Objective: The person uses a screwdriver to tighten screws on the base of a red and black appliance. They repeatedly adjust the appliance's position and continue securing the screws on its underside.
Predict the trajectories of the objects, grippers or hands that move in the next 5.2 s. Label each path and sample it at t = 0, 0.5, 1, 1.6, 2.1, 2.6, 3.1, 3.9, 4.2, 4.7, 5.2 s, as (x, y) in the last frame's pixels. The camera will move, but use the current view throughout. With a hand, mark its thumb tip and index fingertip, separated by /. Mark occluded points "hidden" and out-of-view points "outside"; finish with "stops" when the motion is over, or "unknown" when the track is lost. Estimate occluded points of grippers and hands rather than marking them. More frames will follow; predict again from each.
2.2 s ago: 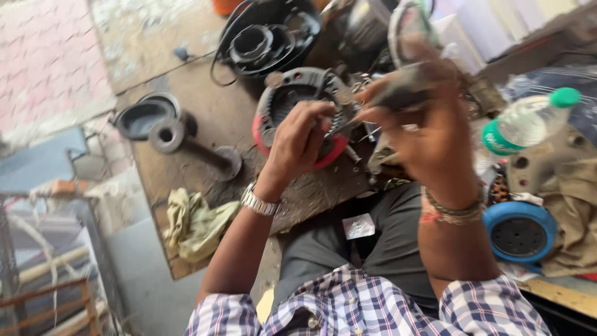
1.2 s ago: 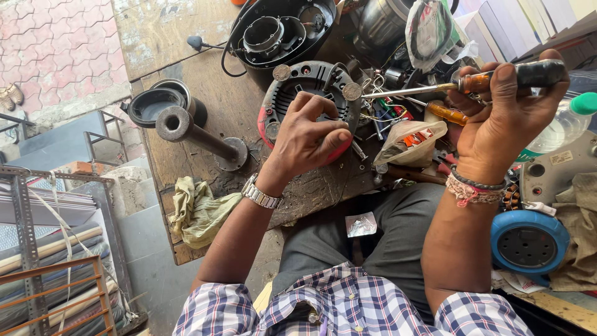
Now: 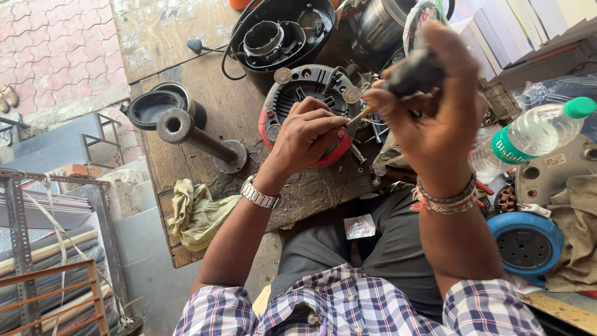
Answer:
red and black appliance body: (310, 112) (308, 112) (308, 112) (306, 111) (304, 112) (316, 144) (318, 122) (321, 126) (303, 126) (295, 117) (301, 120)
screwdriver with black and orange handle: (384, 96) (374, 88) (369, 95) (348, 82) (347, 103) (333, 83) (432, 136) (461, 123) (467, 125) (456, 124) (453, 121)
left hand: (344, 134)/(350, 121) (343, 135)/(344, 123) (339, 136)/(345, 124) (340, 131)/(342, 122) (338, 134)/(343, 124) (373, 172)/(376, 153) (354, 174)/(353, 166) (346, 161)/(334, 121) (287, 116)/(264, 93) (270, 97)/(255, 92) (366, 187)/(364, 177)
right hand: (369, 99)/(432, 43) (352, 92)/(406, 34) (344, 105)/(386, 43) (316, 101)/(347, 32) (340, 66)/(341, 60) (303, 69)/(312, 79) (464, 110)/(457, 121) (474, 104)/(469, 120) (485, 99)/(481, 115) (464, 103)/(462, 115) (445, 97)/(447, 113)

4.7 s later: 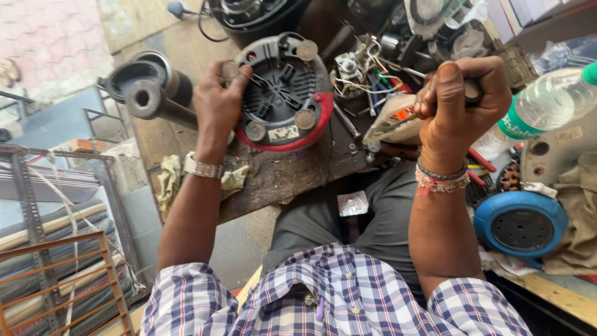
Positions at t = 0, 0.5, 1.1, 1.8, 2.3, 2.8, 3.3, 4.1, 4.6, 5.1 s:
red and black appliance body: (278, 93) (284, 96) (284, 96) (296, 97) (308, 87) (326, 94) (324, 94) stops
screwdriver with black and orange handle: (443, 97) (443, 93) (444, 95) (421, 104) (446, 115) (415, 124) (393, 90) (383, 99) (369, 102) (366, 111)
left hand: (249, 72)/(234, 67) (356, 167)/(354, 157) (347, 146)/(348, 146) (324, 149)/(305, 127) (353, 126)/(332, 103) (352, 151)/(325, 125) (344, 155)/(333, 130) (345, 149)/(327, 142) (345, 151)/(340, 122) (346, 151)/(340, 123)
right hand: (451, 71)/(451, 86) (433, 66)/(436, 85) (433, 69)/(437, 88) (414, 76)/(422, 89) (488, 77)/(481, 97) (479, 94)/(473, 93) (417, 70)/(447, 37) (433, 73)/(455, 40) (401, 68)/(413, 51) (406, 88)/(415, 68)

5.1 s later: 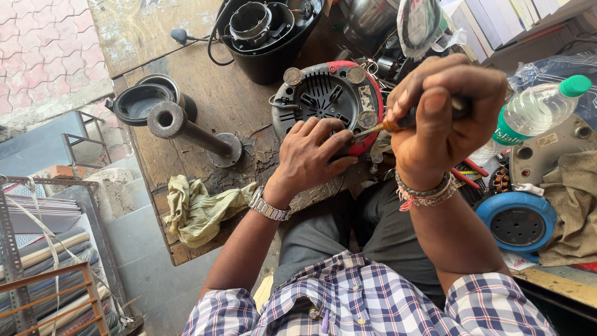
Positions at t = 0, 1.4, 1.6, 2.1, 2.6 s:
screwdriver with black and orange handle: (397, 122) (405, 136) (406, 134) (364, 93) (424, 140)
right hand: (437, 101)/(440, 83) (430, 129)/(430, 108) (419, 113)/(425, 98) (352, 42)/(356, 38) (477, 114)/(477, 87)

